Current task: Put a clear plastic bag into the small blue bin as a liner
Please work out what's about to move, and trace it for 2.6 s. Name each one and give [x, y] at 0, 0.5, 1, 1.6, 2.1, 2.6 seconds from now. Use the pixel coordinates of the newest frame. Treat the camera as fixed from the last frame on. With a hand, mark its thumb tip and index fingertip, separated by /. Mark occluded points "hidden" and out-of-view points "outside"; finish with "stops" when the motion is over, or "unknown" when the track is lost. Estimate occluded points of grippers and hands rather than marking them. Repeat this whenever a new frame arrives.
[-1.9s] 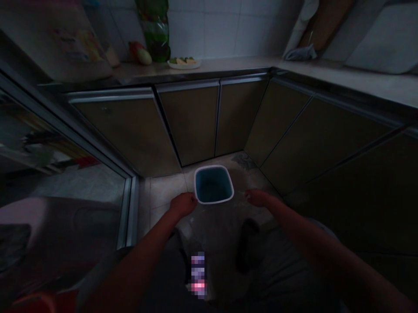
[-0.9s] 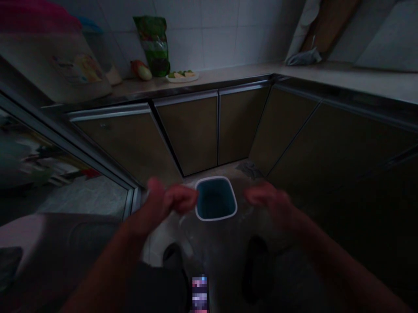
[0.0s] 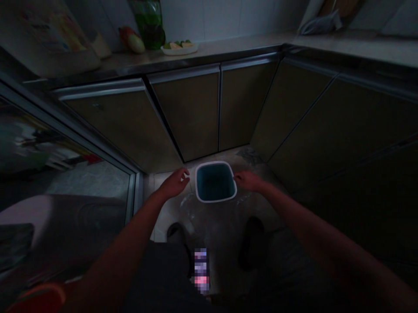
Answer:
clear plastic bag: [214, 209] [212, 214] [214, 208] [217, 205] [217, 209] [214, 219]
white bin rim ring: [216, 182] [216, 182] [213, 168] [210, 148] stops
left hand: [188, 179]/[188, 177] [189, 207]/[190, 201] [190, 204]/[191, 198] [189, 204]/[191, 197] [187, 200]/[187, 197] [173, 206]/[176, 194]
right hand: [234, 178]/[236, 183] [229, 202]/[227, 205] [228, 169]/[222, 173] [227, 153]/[227, 138] [233, 173]/[235, 167] [248, 212]/[257, 212]

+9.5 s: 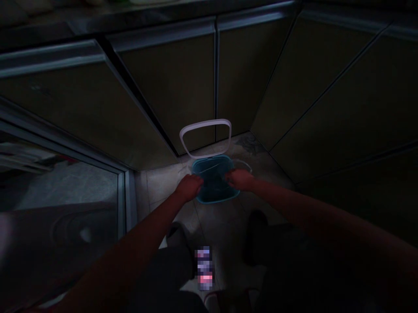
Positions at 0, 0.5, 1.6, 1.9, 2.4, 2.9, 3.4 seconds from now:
left hand: [198, 187]/[201, 185] [200, 189]/[199, 188] [193, 204]/[193, 205] [192, 204]/[191, 206] [188, 191]/[188, 193] [192, 173]/[186, 163] [188, 166]/[188, 170]
right hand: [229, 182]/[227, 181] [235, 184]/[234, 186] unknown

